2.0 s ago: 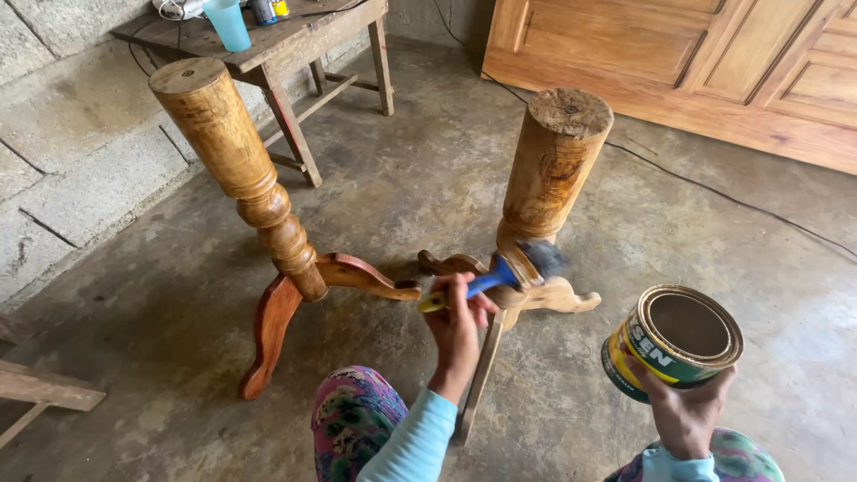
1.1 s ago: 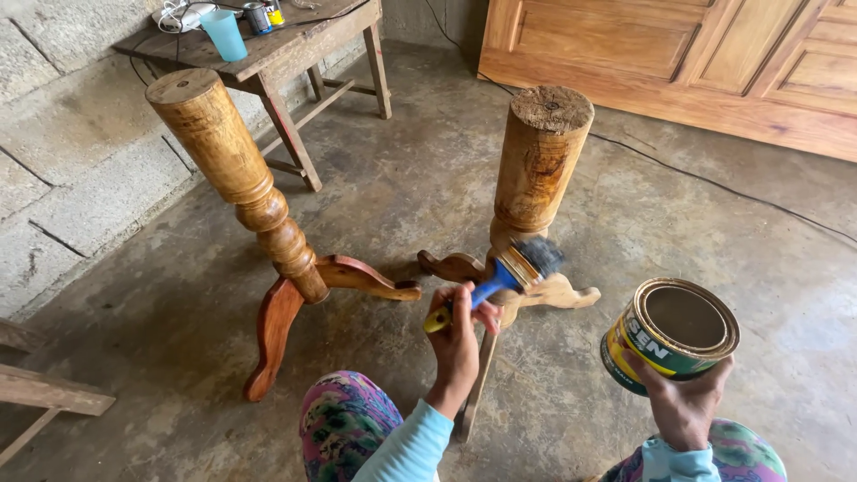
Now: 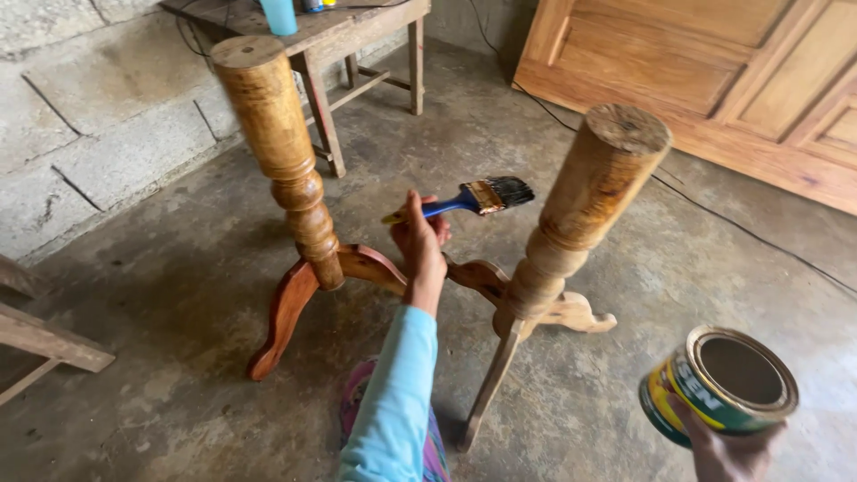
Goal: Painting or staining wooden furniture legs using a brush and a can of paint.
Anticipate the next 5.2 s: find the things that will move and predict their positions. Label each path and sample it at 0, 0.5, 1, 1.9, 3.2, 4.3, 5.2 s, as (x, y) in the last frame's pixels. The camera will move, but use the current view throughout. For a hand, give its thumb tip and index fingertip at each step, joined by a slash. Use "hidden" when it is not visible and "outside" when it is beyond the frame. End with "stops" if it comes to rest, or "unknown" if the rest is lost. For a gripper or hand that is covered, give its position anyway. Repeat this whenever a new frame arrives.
blue-handled paintbrush: (462, 202) (497, 200) (470, 218) (515, 284) (645, 243) (602, 291) (638, 254)
open green and yellow paint can: (718, 388) (713, 388) (708, 388) (725, 390) (825, 423) (825, 421) (819, 414)
left hand: (412, 197)/(434, 204) (454, 186)/(471, 196) (429, 201)/(445, 211) (471, 281)/(485, 288) (708, 256)/(699, 255) (680, 321)/(664, 318) (705, 266)/(701, 265)

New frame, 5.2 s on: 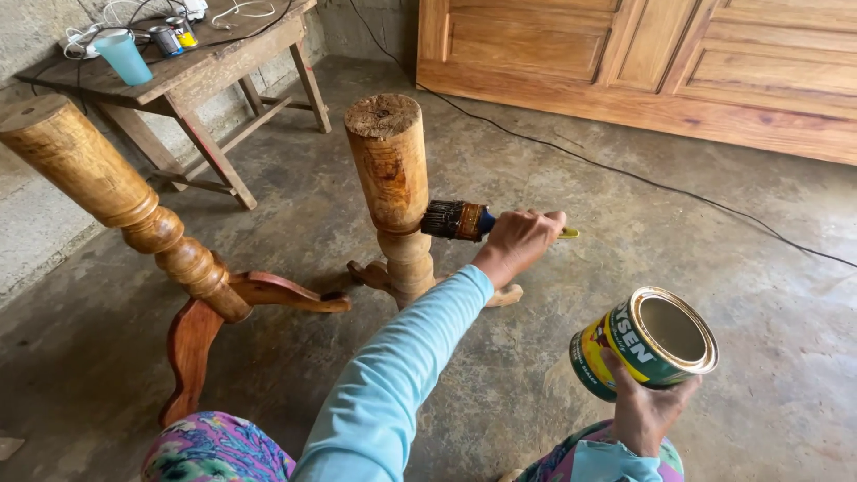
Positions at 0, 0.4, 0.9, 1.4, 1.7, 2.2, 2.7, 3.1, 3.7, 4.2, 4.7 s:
blue-handled paintbrush: (491, 225) (472, 268) (461, 257) (480, 253) (420, 289) (436, 274) (445, 282) (351, 263) (323, 263) (385, 296) (387, 310)
open green and yellow paint can: (643, 345) (648, 349) (644, 347) (645, 346) (644, 350) (644, 347) (638, 347) (633, 347) (610, 348) stops
left hand: (550, 225)/(546, 225) (536, 263)/(527, 266) (526, 279)/(505, 277) (545, 288)/(524, 282) (497, 316)/(488, 305) (500, 310)/(483, 299) (507, 326)/(497, 310) (403, 284)/(406, 280) (255, 276)/(271, 266) (317, 291)/(339, 282) (323, 298)/(344, 292)
right hand: (610, 351)/(678, 341) (614, 355)/(684, 346) (610, 354)/(679, 342) (611, 354)/(682, 343) (610, 356)/(679, 344) (609, 355)/(679, 343) (603, 357)/(673, 343) (600, 357)/(671, 343) (577, 359)/(646, 339) stops

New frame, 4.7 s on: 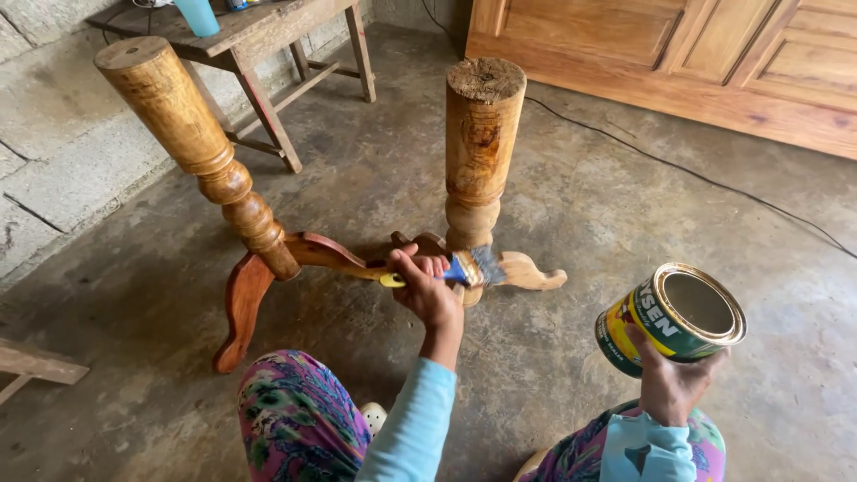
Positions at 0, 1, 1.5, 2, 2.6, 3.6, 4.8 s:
blue-handled paintbrush: (449, 272) (310, 306) (410, 304) (474, 256) (466, 261) (475, 259) (501, 254)
open green and yellow paint can: (669, 321) (655, 313) (658, 314) (653, 312) (659, 314) (662, 312) (667, 316)
left hand: (388, 255)/(407, 252) (322, 337)/(345, 325) (406, 331)/(391, 297) (472, 277)/(488, 283) (462, 280)/(478, 286) (480, 273)/(495, 277) (513, 263)/(524, 267)
right hand: (634, 328)/(704, 319) (622, 321)/(689, 307) (624, 322)/(692, 309) (620, 323)/(687, 306) (624, 324)/(695, 307) (630, 321)/(699, 307) (635, 324)/(705, 309)

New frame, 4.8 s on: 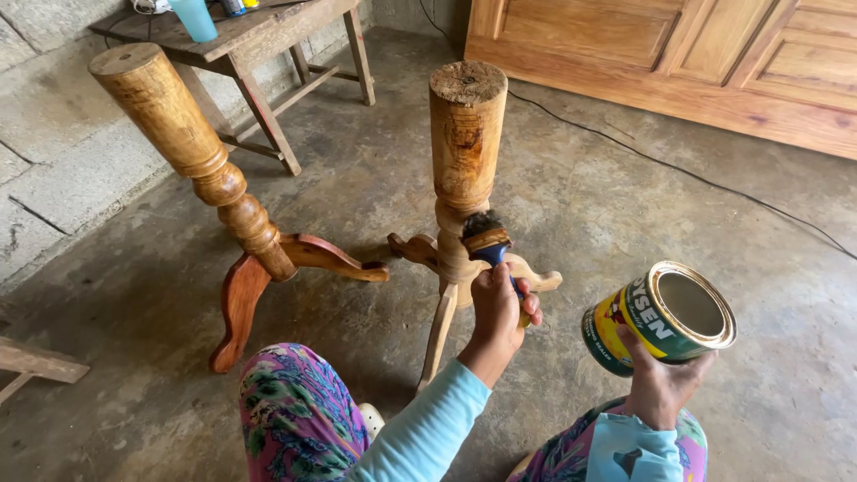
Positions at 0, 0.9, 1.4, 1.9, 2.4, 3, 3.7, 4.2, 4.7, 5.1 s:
blue-handled paintbrush: (493, 257) (416, 246) (419, 243) (389, 243) (432, 184) (420, 206) (423, 261) (464, 279) (484, 260) (486, 260)
open green and yellow paint can: (657, 320) (656, 320) (646, 318) (642, 314) (624, 320) (631, 314) (619, 307) (628, 308) (641, 312) (669, 315)
left hand: (504, 266)/(515, 270) (416, 250)/(428, 257) (417, 255)/(429, 268) (382, 249)/(384, 260) (417, 171)/(414, 191) (405, 193)/(399, 213) (404, 243)/(398, 272) (458, 278)/(453, 288) (490, 270)/(504, 284) (490, 269)/(503, 283)
right hand: (625, 328)/(696, 314) (623, 330)/(693, 312) (613, 331)/(683, 315) (608, 332)/(679, 310) (596, 327)/(645, 297) (599, 328)/(667, 306) (585, 319)/(653, 302) (594, 319)/(665, 301) (607, 324)/(678, 308) (632, 326)/(709, 313)

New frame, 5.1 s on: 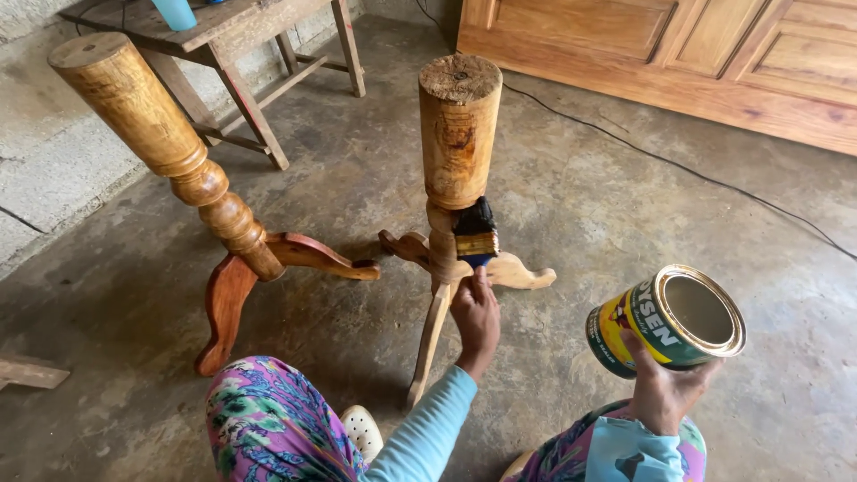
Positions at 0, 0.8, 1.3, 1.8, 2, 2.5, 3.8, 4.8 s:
blue-handled paintbrush: (478, 264) (470, 260) (432, 289) (370, 253) (434, 267) (364, 264) (378, 240) (439, 262)
open green and yellow paint can: (666, 321) (671, 322) (659, 321) (653, 321) (643, 317) (629, 320) (610, 305) (616, 308)
left hand: (482, 274)/(495, 287) (478, 275)/(485, 291) (436, 297)/(448, 313) (374, 257)/(386, 277) (434, 273)/(432, 300) (370, 259)/(375, 284) (381, 246)/(387, 270) (441, 269)/(438, 294)
right hand: (628, 334)/(706, 318) (635, 334)/(709, 316) (622, 334)/(697, 315) (616, 333)/(689, 315) (606, 330)/(678, 311) (595, 331)/(666, 308) (577, 322)/(643, 301) (583, 324)/(649, 302)

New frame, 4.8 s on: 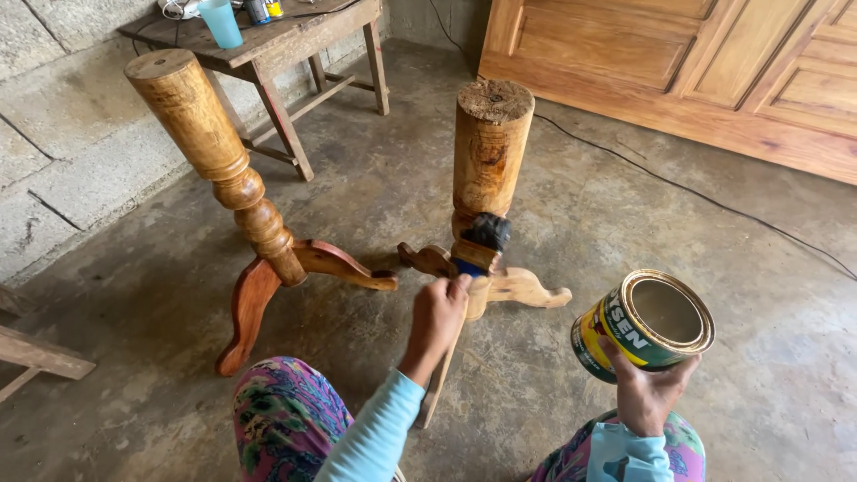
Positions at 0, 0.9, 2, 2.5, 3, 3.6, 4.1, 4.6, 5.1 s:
blue-handled paintbrush: (466, 272) (412, 243) (405, 246) (399, 241) (410, 244) (533, 270) (485, 284) (451, 285) (481, 275)
open green and yellow paint can: (643, 327) (652, 331) (644, 335) (634, 331) (637, 330) (673, 339) (669, 340) (652, 337) (659, 340)
left hand: (468, 279)/(463, 303) (415, 249)/(419, 275) (398, 240)/(395, 266) (394, 234)/(387, 257) (412, 248)/(415, 268) (551, 286)/(555, 298) (486, 289)/(510, 297) (457, 293)/(478, 305) (489, 283)/(508, 295)
right hand: (608, 340)/(676, 323) (615, 344)/(684, 329) (606, 348)/(678, 329) (597, 347)/(669, 322) (601, 345)/(672, 323) (630, 352)/(707, 337) (629, 352)/(703, 337) (614, 351)/(686, 331) (618, 354)/(692, 337)

